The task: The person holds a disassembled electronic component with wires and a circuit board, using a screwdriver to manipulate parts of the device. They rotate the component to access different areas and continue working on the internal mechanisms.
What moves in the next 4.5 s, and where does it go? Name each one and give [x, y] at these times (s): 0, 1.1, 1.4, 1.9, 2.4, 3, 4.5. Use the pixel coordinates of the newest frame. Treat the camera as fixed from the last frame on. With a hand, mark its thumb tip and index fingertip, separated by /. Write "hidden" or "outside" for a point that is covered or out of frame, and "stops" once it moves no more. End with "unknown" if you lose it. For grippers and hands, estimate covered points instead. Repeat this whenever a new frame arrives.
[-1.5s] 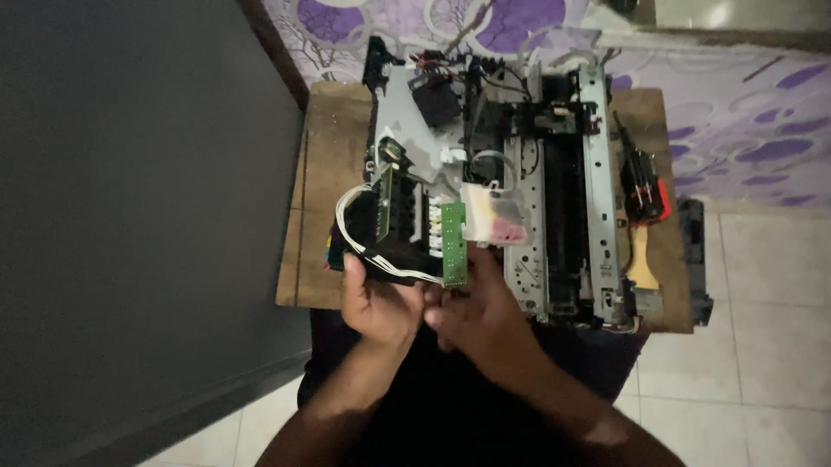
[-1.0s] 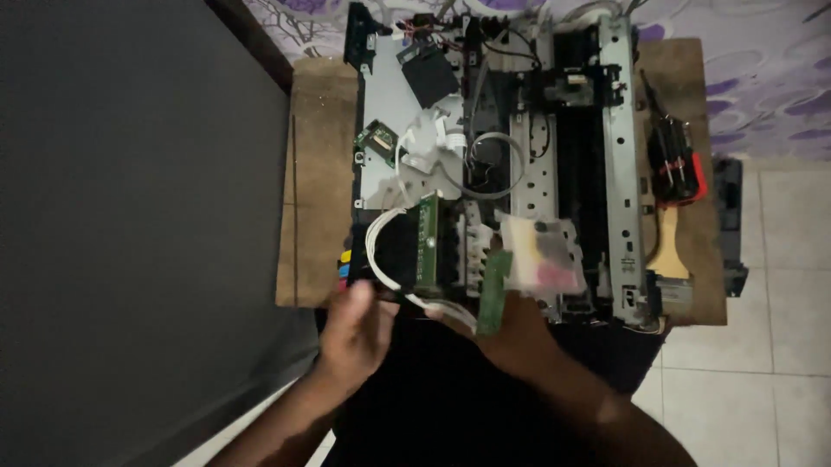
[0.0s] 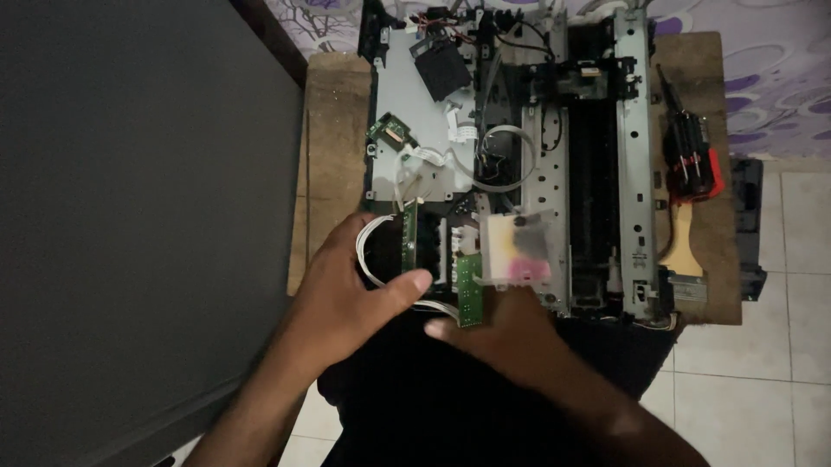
black ink assembly with white wires and translucent ink box: [445, 253] [455, 247] [452, 244] [455, 244] [453, 246] [466, 250] [466, 268]
small green wired circuit board: [470, 289] [483, 351] [482, 327] [527, 325] [514, 349] [503, 317] [470, 266]
left hand: [423, 272]/[401, 231] [430, 267]/[418, 236] [425, 264]/[418, 233] [431, 262]/[415, 236] [422, 263]/[416, 233] [432, 279]/[423, 236] [443, 317]/[420, 244]
right hand: [427, 327]/[442, 299] [453, 380]/[487, 350] [458, 340]/[503, 347] [499, 319]/[535, 325] [487, 353]/[497, 335] [487, 355]/[530, 328] [482, 315]/[488, 299]

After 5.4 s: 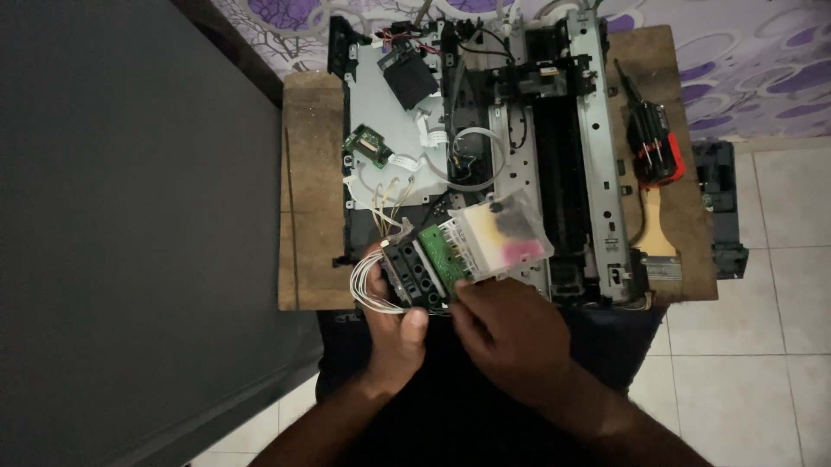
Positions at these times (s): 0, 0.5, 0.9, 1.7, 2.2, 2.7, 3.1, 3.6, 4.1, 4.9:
black ink assembly with white wires and translucent ink box: [439, 259] [439, 257] [438, 255] [440, 248] [446, 247] [437, 250] [441, 248] [440, 257] [442, 267] [460, 253]
small green wired circuit board: [443, 259] [445, 257] [446, 255] [444, 250] [453, 251] [439, 254] [445, 252] [446, 257] [447, 269] [467, 250]
left hand: [416, 313]/[380, 247] [419, 308]/[384, 243] [410, 302]/[380, 247] [423, 306]/[392, 235] [442, 290]/[405, 233] [421, 294]/[407, 240] [426, 297]/[392, 234] [428, 307]/[388, 235] [439, 311]/[403, 229] [461, 328]/[391, 187]
right hand: [454, 305]/[457, 294] [455, 305]/[458, 283] [455, 328]/[455, 287] [455, 298]/[452, 273] [462, 296]/[464, 264] [454, 302]/[449, 270] [460, 302]/[455, 270] [462, 290]/[457, 276] [467, 293]/[458, 288] [465, 286]/[474, 265]

